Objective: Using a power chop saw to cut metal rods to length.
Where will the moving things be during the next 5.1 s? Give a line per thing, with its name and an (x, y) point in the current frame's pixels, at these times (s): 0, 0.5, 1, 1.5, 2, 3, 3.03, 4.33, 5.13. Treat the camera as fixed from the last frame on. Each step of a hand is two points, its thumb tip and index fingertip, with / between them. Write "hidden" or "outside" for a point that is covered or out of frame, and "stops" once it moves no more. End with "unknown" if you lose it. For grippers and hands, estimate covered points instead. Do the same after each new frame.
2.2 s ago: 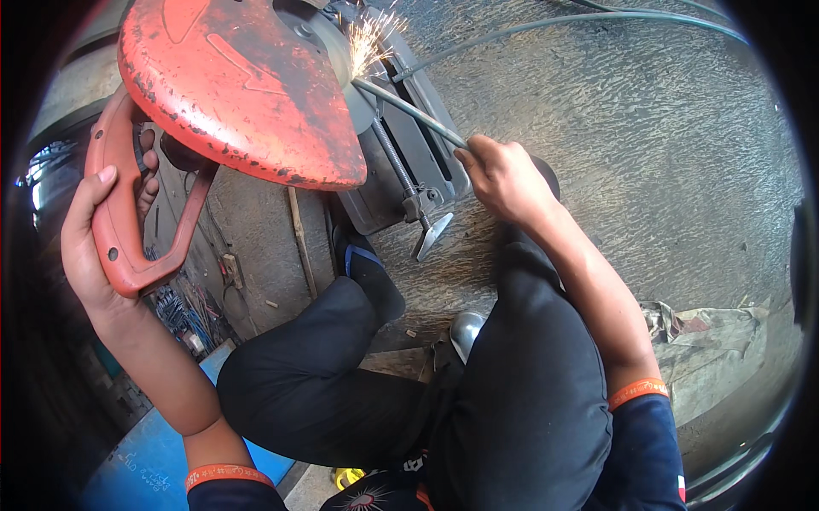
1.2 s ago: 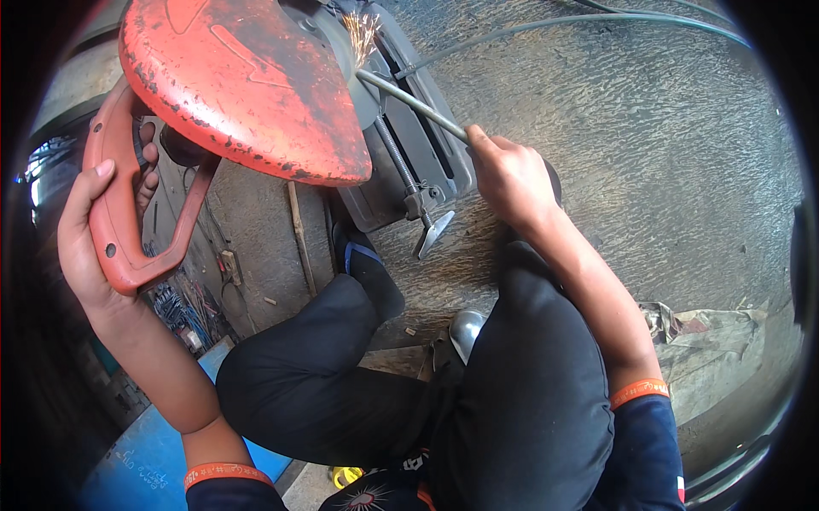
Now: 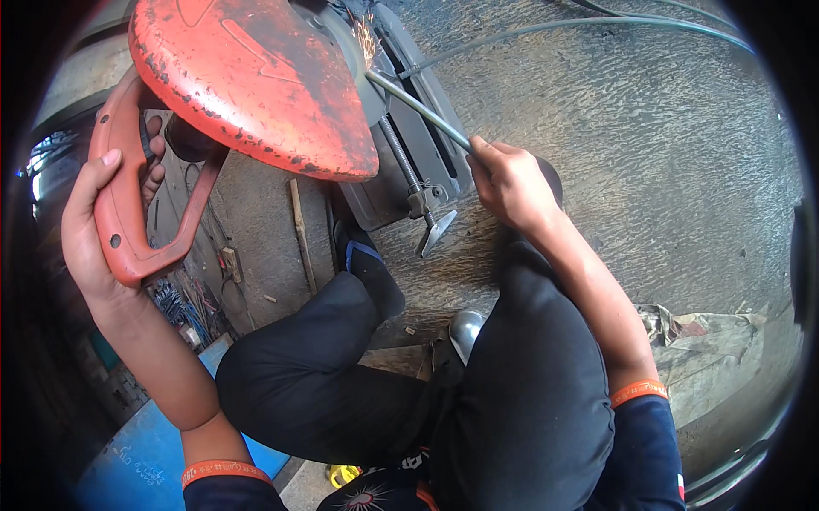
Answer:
short curved metal rod: (470, 147) (473, 144) (472, 137) (469, 142) (469, 138) (470, 142) (472, 140) (491, 36) (507, 123)
right hand: (473, 161)/(471, 147) (486, 164)/(473, 134) (474, 142)/(476, 141) (472, 151)/(472, 145) (476, 156)/(471, 133) (472, 150)/(471, 146) (475, 148)/(473, 142) (500, 46)/(494, 42) (511, 125)/(504, 130)

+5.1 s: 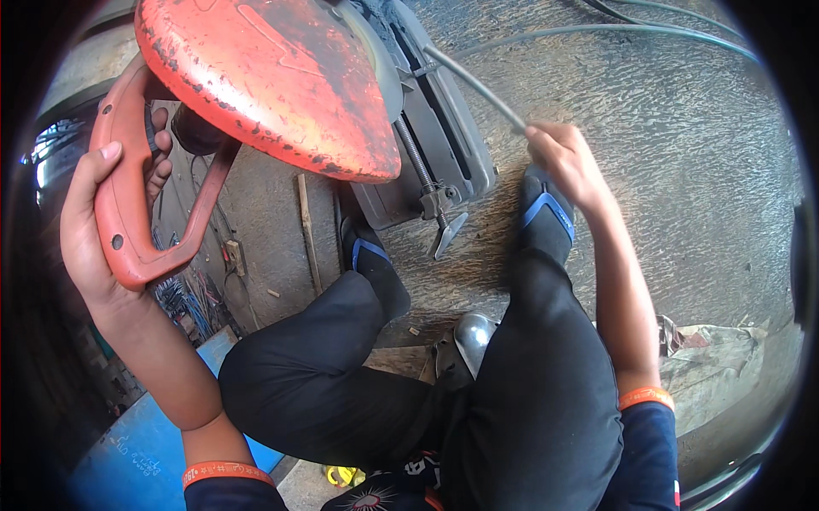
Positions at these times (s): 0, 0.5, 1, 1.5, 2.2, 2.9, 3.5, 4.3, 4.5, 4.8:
short curved metal rod: (523, 128) (496, 156) (487, 147) (484, 152) (482, 155) (484, 150) (530, 63) (503, 28) (505, 26) (508, 32)
right hand: (527, 130)/(519, 135) (503, 160)/(501, 172) (492, 160)/(499, 157) (484, 167)/(490, 157) (488, 158)/(480, 174) (482, 159)/(482, 147) (528, 71)/(523, 58) (512, 35)/(505, 32) (512, 35)/(505, 32) (516, 42)/(508, 36)

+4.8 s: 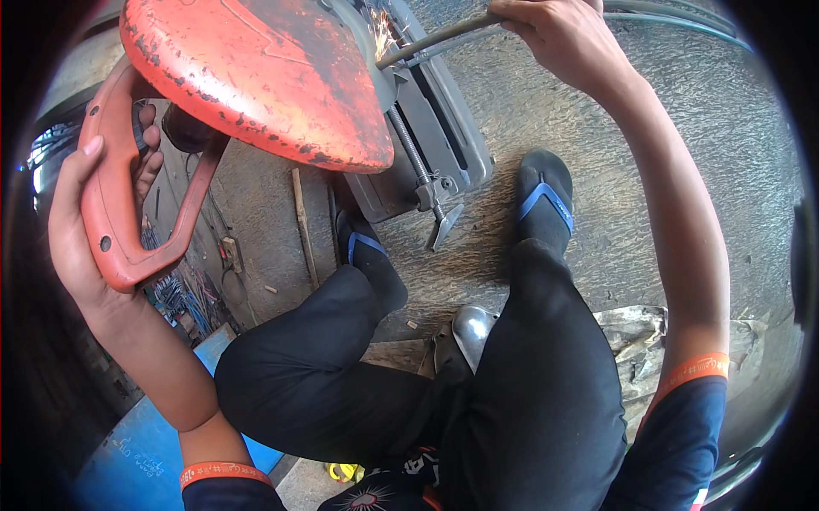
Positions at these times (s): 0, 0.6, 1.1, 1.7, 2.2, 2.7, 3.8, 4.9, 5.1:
short curved metal rod: (502, 17) (644, 134) (54, 391) (56, 387) hidden (605, 48) (521, 41) (527, 31) (527, 34)
red chop saw: (256, 82) (217, 96) (118, 168) (118, 168) (118, 168) (212, 79) (254, 64) stops
left hand: (94, 143)/(127, 110) (159, 80)/(181, 80) unknown
right hand: (511, 26)/(502, 21) (637, 142)/(623, 119) (102, 450)/(109, 316) (74, 432)/(113, 399) (69, 433)/(95, 380) (598, 42)/(599, 52) (484, 49)/(492, 42) (477, 38)/(485, 30) (479, 37)/(487, 32)

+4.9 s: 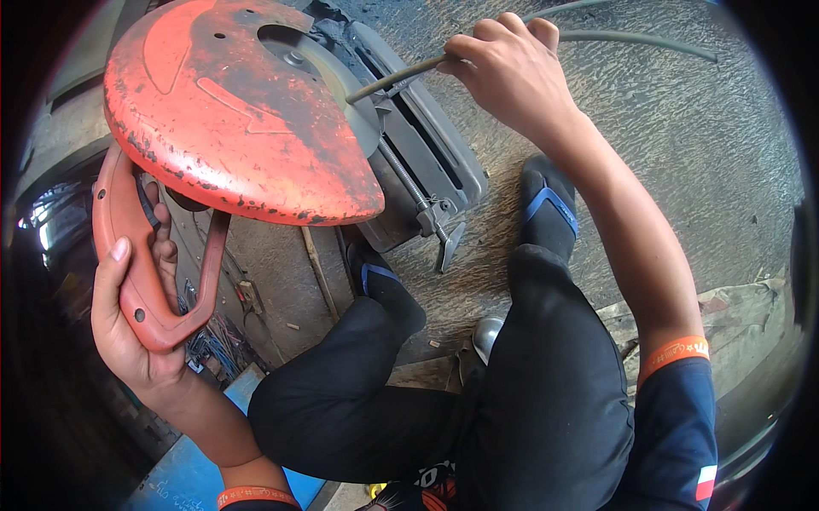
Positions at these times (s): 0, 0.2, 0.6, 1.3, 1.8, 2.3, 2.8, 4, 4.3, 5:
short curved metal rod: (493, 46) (493, 49) (494, 53) (595, 130) hidden (115, 406) (113, 304) (63, 358) (548, 103) (458, 147)
red chop saw: (242, 125) (244, 124) (244, 124) (249, 107) (236, 104) (236, 104) (236, 104) (236, 104) (254, 105) (248, 120)
left hand: (120, 246)/(138, 206) (126, 245)/(141, 202) (121, 242)/(131, 199) (123, 215)/(101, 203) outside/(154, 483) (147, 460)/(130, 407) (116, 337)/(108, 326) (223, 484)/(231, 447) (104, 297)/(79, 240) (109, 220)/(123, 176)
right hand: (446, 64)/(452, 53) (448, 62)/(455, 54) (450, 67)/(457, 59) (581, 141)/(567, 142) unknown

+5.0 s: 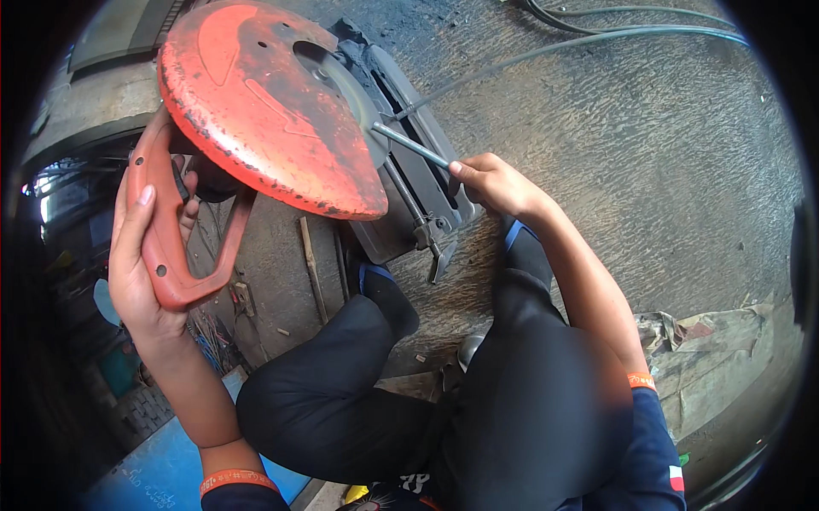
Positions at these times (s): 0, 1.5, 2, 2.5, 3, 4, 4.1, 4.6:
short curved metal rod: (456, 170) (480, 166) (483, 175) (478, 167) (480, 172) (496, 170) (494, 169) (490, 176)
left hand: (144, 188)/(157, 153) (125, 184)/(161, 153) (127, 186)/(154, 155) (130, 188)/(157, 154) (135, 187)/(161, 155) (139, 187)/(165, 158) (140, 187)/(160, 163) (132, 185)/(160, 155)
right hand: (452, 165)/(455, 195) (455, 152)/(466, 170) (450, 167)/(459, 171) (452, 166)/(449, 150) (458, 160)/(468, 170) (465, 159)/(480, 171) (466, 157)/(483, 172) (457, 168)/(473, 171)

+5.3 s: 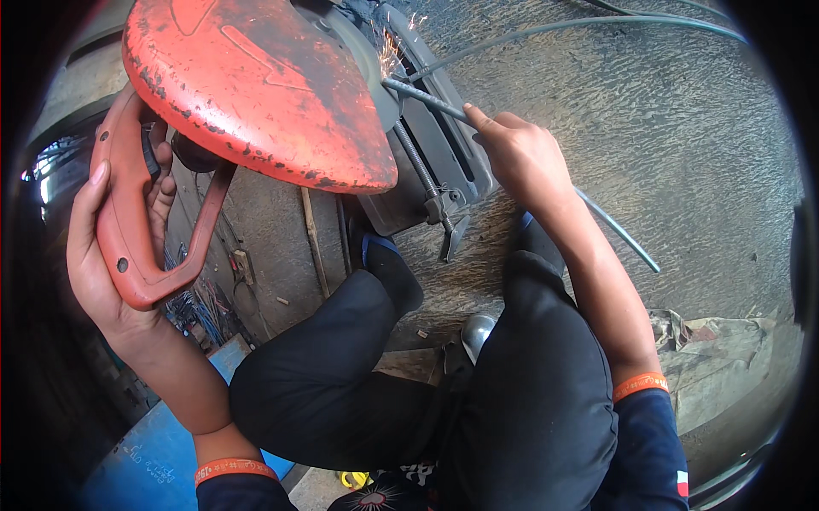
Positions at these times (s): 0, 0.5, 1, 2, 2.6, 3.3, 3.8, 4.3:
short curved metal rod: (518, 146) (518, 146) (479, 143) (512, 39) (497, 32) (517, 51) (599, 212) (104, 457)
red chop saw: (257, 102) (257, 103) (258, 104) (260, 103) (255, 103) (257, 94) (155, 172) (104, 367)
right hand: (488, 138)/(471, 111) (489, 129)/(506, 143) (472, 149)/(477, 150) (493, 49)/(479, 35) (489, 49)/(477, 45) (497, 66)/(487, 60) (554, 234)/(563, 162) outside/(87, 434)

